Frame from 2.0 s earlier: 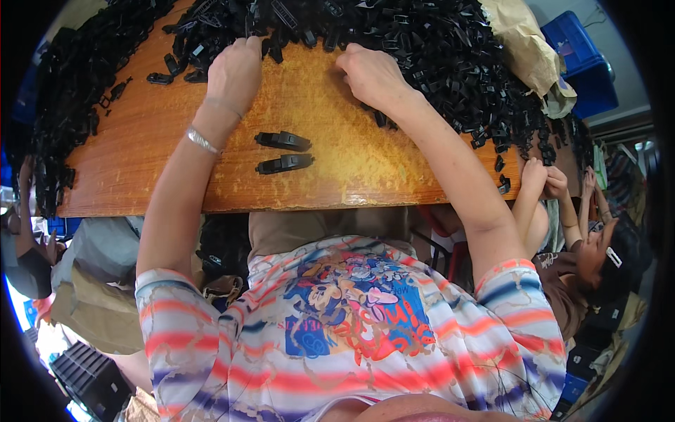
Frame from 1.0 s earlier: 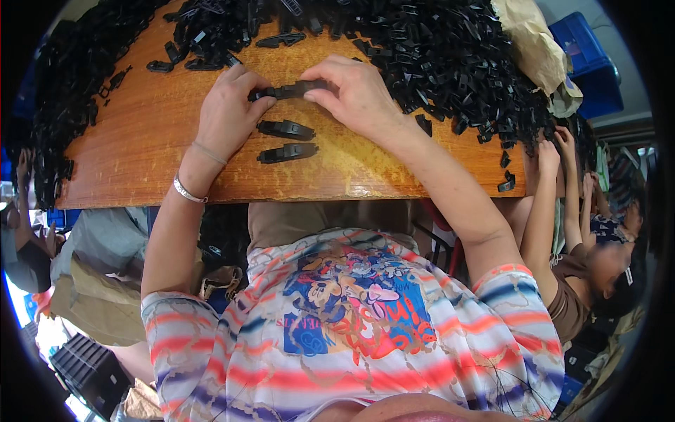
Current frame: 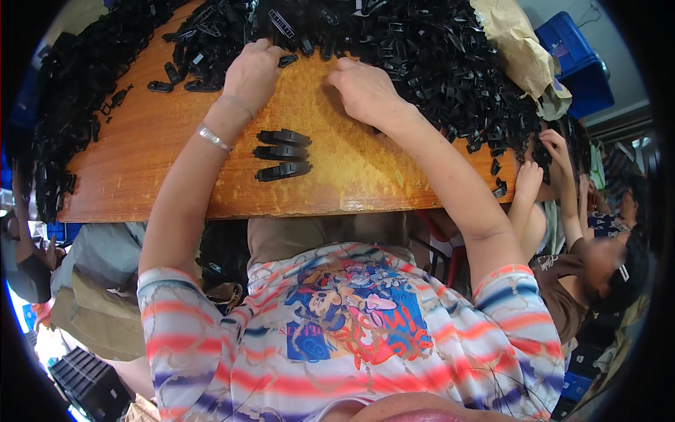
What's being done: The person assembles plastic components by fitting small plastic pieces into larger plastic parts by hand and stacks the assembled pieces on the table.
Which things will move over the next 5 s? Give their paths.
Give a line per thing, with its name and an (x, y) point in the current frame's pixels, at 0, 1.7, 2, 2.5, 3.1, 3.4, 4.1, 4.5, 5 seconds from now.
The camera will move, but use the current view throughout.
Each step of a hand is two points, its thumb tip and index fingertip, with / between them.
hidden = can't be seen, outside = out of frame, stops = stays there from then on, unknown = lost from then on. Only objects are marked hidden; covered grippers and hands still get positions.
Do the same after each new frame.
long black plastic buckle body: (283, 61) (286, 102) (282, 102) (284, 101) (294, 123) stops
long black plastic buckle body: hidden hidden hidden hidden (230, 84) (254, 86) (292, 102) (293, 102) (289, 98)
small black plastic insert: hidden (313, 97) (308, 97) (297, 97) hidden hidden hidden hidden hidden
small black plastic insert: hidden hidden hidden hidden hidden hidden (334, 108) (328, 93) (333, 98)
left hand: (276, 67)/(281, 54) (278, 108)/(272, 98) (276, 108)/(271, 98) (280, 108)/(274, 98) (222, 90)/(231, 74) (251, 85)/(253, 73) (279, 95)/(274, 89) (285, 101)/(276, 94) (281, 106)/(276, 94)
right hand: (349, 92)/(333, 84) (307, 107)/(310, 92) (310, 106)/(310, 93) (297, 104)/(296, 91) (346, 96)/(345, 81) (339, 103)/(335, 91) (345, 113)/(333, 102) (327, 102)/(325, 87) (336, 101)/(339, 88)

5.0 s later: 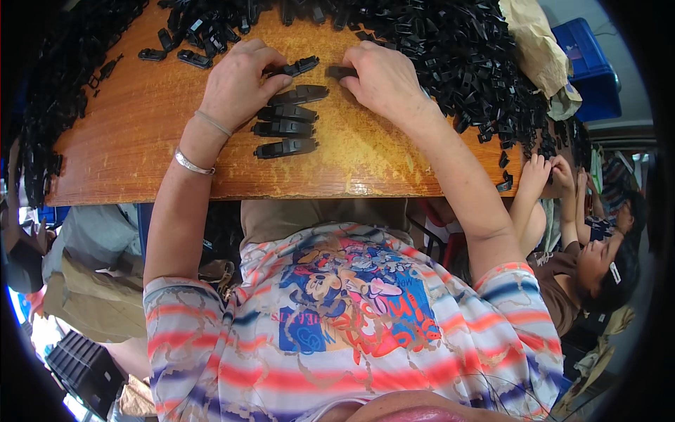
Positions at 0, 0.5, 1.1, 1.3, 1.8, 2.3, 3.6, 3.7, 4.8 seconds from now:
long black plastic buckle body: (293, 69) (292, 67) (295, 85) (295, 85) (295, 85) (295, 85) hidden hidden hidden
long black plastic buckle body: (194, 58) (194, 58) (194, 58) (196, 58) (258, 55) (268, 60) hidden hidden hidden
small black plastic insert: (341, 72) (315, 59) hidden hidden hidden hidden hidden hidden hidden
small black plastic insert: hidden hidden hidden (353, 57) (325, 55) (297, 50) hidden hidden hidden
left hand: (284, 78)/(278, 64) (281, 75)/(277, 64) (262, 81)/(267, 66) (198, 70)/(212, 48) (261, 62)/(261, 48) (262, 70)/(252, 61) (233, 229)/(209, 168) (225, 240)/(197, 184) (230, 50)/(205, 19)
right hand: (344, 76)/(349, 62) (321, 64)/(320, 51) (335, 60)/(335, 44) (352, 70)/(346, 49) (321, 67)/(322, 51) (294, 60)/(297, 45) (228, 179)/(207, 145) (220, 195)/(197, 160) (348, 111)/(350, 96)

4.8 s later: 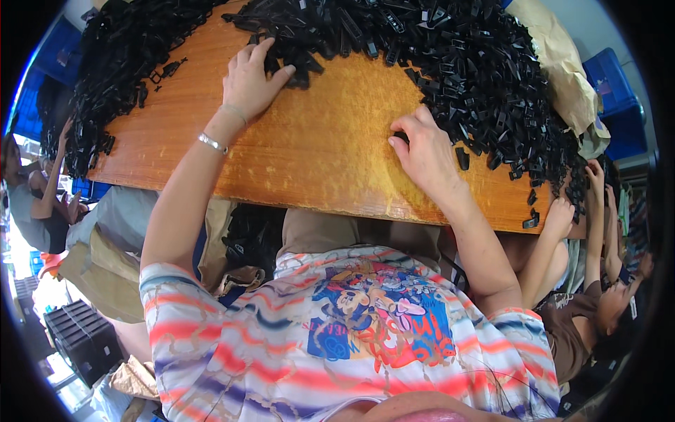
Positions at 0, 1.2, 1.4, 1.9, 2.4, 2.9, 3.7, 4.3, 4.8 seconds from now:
long black plastic buckle body: hidden (301, 155) (298, 155) (311, 157) (315, 173) stops
long black plastic buckle body: hidden (299, 101) (299, 101) (299, 101) (304, 104) (313, 130) (305, 135) (335, 152) (335, 152)
small black plastic insert: (401, 136) (366, 157) (334, 150) (326, 155) hidden hidden hidden hidden hidden
small black plastic insert: hidden hidden hidden hidden (432, 131) (377, 147) (332, 130) hidden hidden
small black plastic insert: hidden hidden hidden hidden hidden hidden hidden (444, 132) (410, 121)
left hand: (291, 72)/(270, 40) (289, 160)/(288, 146) (291, 161)/(287, 150) (295, 164)/(296, 151) (295, 116)/(305, 99) (311, 136)/(314, 125) (298, 141)/(294, 132) (274, 112)/(281, 92) (280, 87)/(286, 72)
right hand: (394, 142)/(397, 128) (365, 169)/(364, 150) (331, 159)/(326, 144) (328, 164)/(325, 147) (431, 139)/(430, 123) (382, 155)/(376, 141) (334, 141)/(329, 123) (430, 139)/(436, 130) (408, 131)/(406, 113)

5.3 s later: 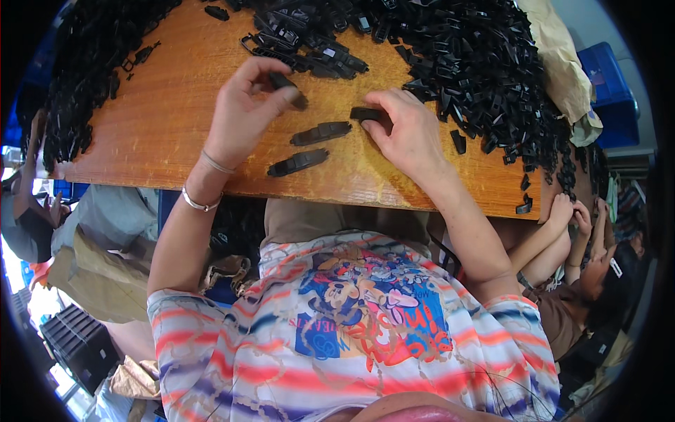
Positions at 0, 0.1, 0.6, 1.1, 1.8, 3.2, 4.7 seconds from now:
long black plastic buckle body: (287, 90) (297, 101) (300, 107) (322, 135) stops
long black plastic buckle body: hidden hidden hidden hidden (320, 98) (316, 100) (317, 127)
small black plastic insert: (366, 114) (368, 114) (334, 106) hidden hidden hidden hidden
small black plastic insert: hidden hidden hidden hidden (402, 101) (330, 99) hidden
left hand: (287, 94)/(286, 69) (291, 104)/(289, 90) (291, 117)/(285, 104) (278, 113)/(281, 96) (309, 104)/(313, 86) (302, 104)/(300, 94) (296, 99)/(292, 86)
right hand: (367, 122)/(369, 104) (370, 120)/(369, 104) (336, 118)/(335, 101) (347, 124)/(341, 106) (405, 111)/(401, 94) (332, 111)/(329, 97) (363, 110)/(366, 95)

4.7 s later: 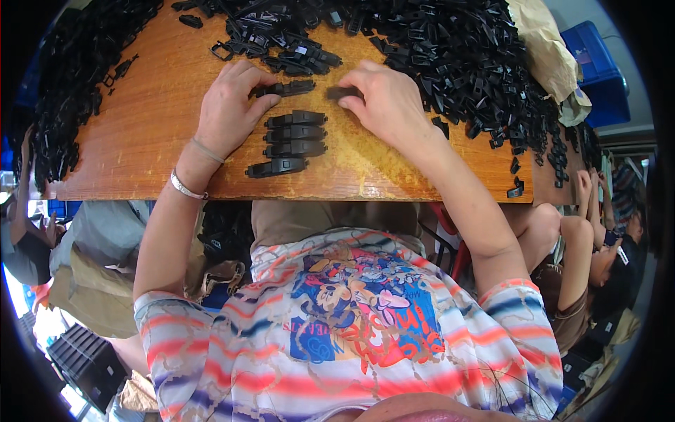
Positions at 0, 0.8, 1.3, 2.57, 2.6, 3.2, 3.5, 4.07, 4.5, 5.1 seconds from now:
long black plastic buckle body: (286, 89) (299, 108) stops
long black plastic buckle body: hidden hidden (288, 67) (287, 86) (287, 86) (285, 84) (286, 85) (290, 84) (306, 97) (306, 97)
long black plastic buckle body: hidden hidden hidden (305, 61) (305, 61) (305, 61) (305, 61) (305, 62) (305, 64) (304, 77)
small black plastic insert: (342, 94) (313, 105) hidden hidden hidden hidden hidden hidden hidden hidden
small black plastic insert: hidden hidden hidden (392, 64) (393, 66) (379, 82) (322, 80) (311, 82) hidden hidden
small black plastic insert: hidden hidden hidden hidden hidden hidden hidden hidden (394, 56) (379, 57)
left hand: (272, 97)/(268, 85) (279, 108)/(282, 94) (288, 70)/(293, 56) (282, 92)/(286, 71) (283, 92)/(286, 71) (279, 93)/(278, 78) (283, 94)/(278, 81) (289, 94)/(283, 84) (289, 68)/(294, 51) (291, 81)/(289, 67)
right hand: (341, 103)/(343, 88) (331, 111)/(326, 95) (538, 407)/outside (391, 70)/(398, 64) (392, 72)/(399, 66) (371, 95)/(378, 78) (318, 93)/(320, 73) (306, 93)/(306, 77) (392, 62)/(391, 49) (371, 66)/(373, 60)

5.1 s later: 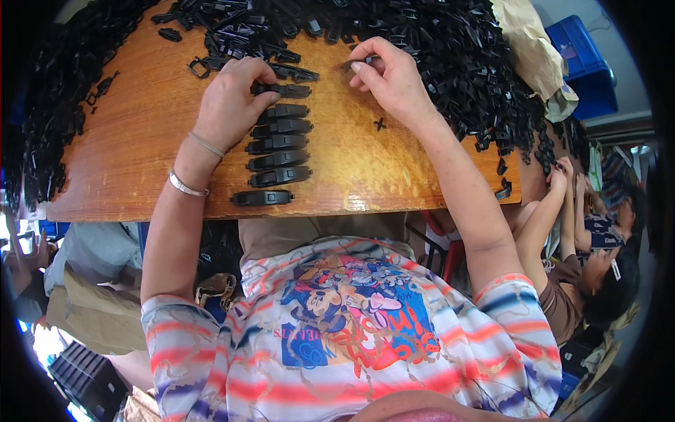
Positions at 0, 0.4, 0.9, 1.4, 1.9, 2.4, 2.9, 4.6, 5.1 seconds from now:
long black plastic buckle body: (283, 91) (281, 90) (284, 92) (282, 91) (293, 102) (293, 102) (293, 102) hidden hidden
small black plastic insert: (359, 65) (350, 88) (349, 90) (306, 86) hidden hidden hidden hidden hidden
small black plastic insert: hidden hidden hidden hidden hidden (366, 80) (340, 76) hidden hidden
left hand: (270, 94)/(267, 80) (268, 94)/(267, 79) (272, 95)/(270, 83) (274, 95)/(272, 81) (276, 85)/(279, 67) (281, 71)/(280, 58) (286, 83)/(283, 71) (181, 264)/(171, 249) (134, 198)/(136, 192)
right hand: (350, 75)/(352, 69) (364, 91)/(359, 81) (344, 100)/(349, 83) (308, 97)/(309, 82) (361, 85)/(356, 69) (364, 87)/(372, 75) (331, 85)/(345, 75) (206, 243)/(175, 222) (331, 163)/(318, 136)

